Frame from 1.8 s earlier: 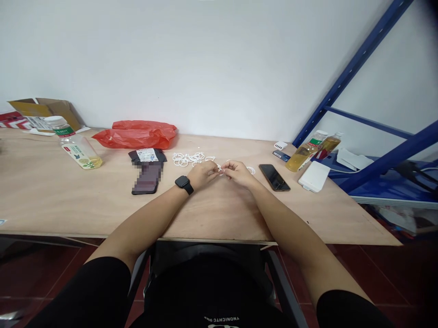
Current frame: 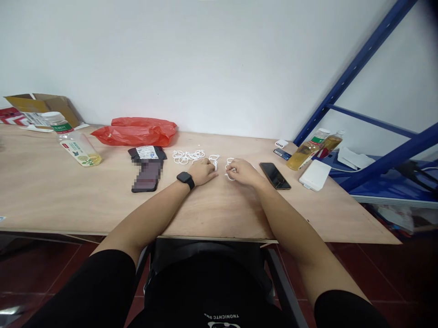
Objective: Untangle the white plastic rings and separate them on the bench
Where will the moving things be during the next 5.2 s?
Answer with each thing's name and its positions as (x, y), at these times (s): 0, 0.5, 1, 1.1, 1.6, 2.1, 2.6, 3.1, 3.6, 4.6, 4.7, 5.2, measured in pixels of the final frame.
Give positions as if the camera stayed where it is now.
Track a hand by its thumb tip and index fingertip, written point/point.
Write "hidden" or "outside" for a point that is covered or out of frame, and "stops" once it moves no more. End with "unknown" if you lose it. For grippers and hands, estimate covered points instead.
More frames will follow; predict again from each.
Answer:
white plastic ring: (214, 164) (217, 162) (218, 165) (219, 166) (222, 169) (220, 171) (229, 172) hidden hidden hidden hidden hidden
white plastic ring: hidden hidden hidden hidden hidden hidden (212, 163) (212, 163) (213, 163) (222, 164) stops
left hand: (218, 174)/(215, 171) (220, 171)/(218, 172) (219, 166)/(220, 163) (220, 167)/(220, 167) (222, 166)/(220, 164) (223, 166)/(219, 167) (206, 168)/(206, 159) (204, 167)/(204, 162) (210, 164)/(211, 166) (219, 165)/(226, 162) (219, 166)/(226, 162) (214, 163)/(221, 159)
right hand: (230, 171)/(226, 173) (223, 165)/(220, 159) (221, 168)/(221, 163) (220, 169)/(221, 165) (222, 166)/(222, 164) (220, 167)/(222, 166) (230, 172)/(228, 174) (225, 170)/(224, 170) (224, 168)/(221, 164) (224, 163)/(219, 161) stops

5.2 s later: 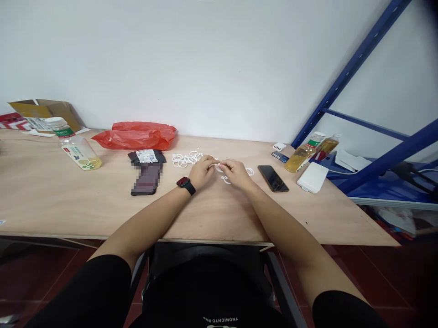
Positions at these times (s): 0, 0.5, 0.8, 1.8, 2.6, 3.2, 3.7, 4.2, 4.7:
white plastic ring: (220, 168) (232, 183) stops
white plastic ring: (213, 160) (213, 160) (210, 167) (216, 166) (221, 168) (219, 170) (219, 171) (223, 170) (220, 176)
left hand: (213, 166)/(220, 162) (213, 173)/(215, 170) (211, 170)/(213, 172) (212, 156)/(213, 154) (204, 163)/(206, 163) (220, 166)/(221, 166) (221, 166)/(218, 168) (215, 170)/(211, 168) (201, 170)/(199, 174)
right hand: (221, 166)/(217, 167) (231, 176)/(231, 179) (228, 170)/(226, 174) (218, 171)/(220, 174) (223, 166)/(220, 165) (221, 165)/(218, 164) (219, 167)/(219, 166) (221, 168)/(218, 167) (228, 174)/(222, 175)

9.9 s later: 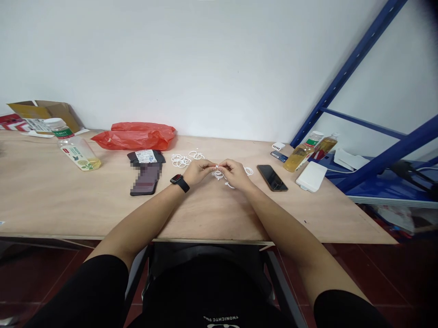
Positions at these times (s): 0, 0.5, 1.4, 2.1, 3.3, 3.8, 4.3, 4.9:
white plastic ring: hidden hidden hidden (189, 161) (218, 167) (219, 169) (222, 168) hidden
left hand: (217, 168)/(218, 168) (217, 169)/(218, 170) (217, 168)/(218, 170) (191, 165)/(190, 167) (216, 173)/(215, 171) (219, 173)/(222, 166) (194, 163)/(191, 160) (191, 158)/(190, 158)

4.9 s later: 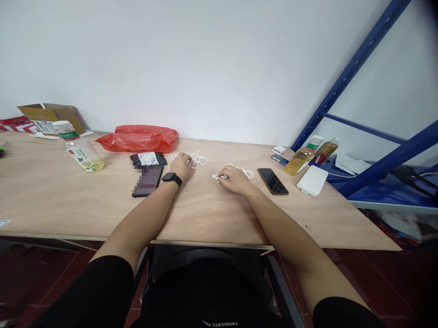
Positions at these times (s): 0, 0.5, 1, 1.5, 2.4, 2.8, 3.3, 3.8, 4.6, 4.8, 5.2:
white plastic ring: (190, 161) (216, 168) (216, 170) (217, 170) hidden hidden hidden hidden hidden hidden hidden
white plastic ring: hidden hidden hidden hidden (195, 157) (219, 168) (220, 172) hidden hidden hidden hidden
white plastic ring: hidden hidden hidden hidden hidden hidden (195, 166) (196, 166) (213, 162) (219, 167) (220, 171)
left hand: (192, 160)/(192, 161) (220, 175)/(217, 174) (221, 177)/(218, 176) (219, 172)/(217, 171) (200, 157)/(198, 154) (221, 168)/(218, 169) (219, 176)/(221, 165) (203, 172)/(199, 166) (212, 167)/(212, 167) (217, 172)/(217, 173) (217, 177)/(216, 177)
right hand: (220, 178)/(218, 178) (221, 172)/(218, 169) (220, 173)/(215, 173) (220, 171)/(217, 172) (223, 170)/(222, 168) (219, 171)/(218, 167) (221, 170)/(220, 172) (226, 170)/(222, 168) (220, 171)/(220, 164) (219, 173)/(218, 167) (223, 169)/(220, 168)

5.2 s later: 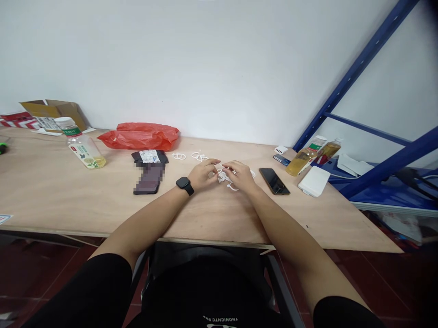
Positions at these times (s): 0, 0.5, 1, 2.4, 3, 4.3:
white plastic ring: hidden hidden (204, 160) (225, 169) (224, 167) hidden
white plastic ring: hidden hidden hidden (198, 156) (198, 156) (222, 167)
left hand: (218, 176)/(218, 175) (219, 173)/(220, 164) (212, 173)/(210, 163) (219, 174)/(224, 173) (209, 169)/(206, 160) (219, 170)/(220, 169)

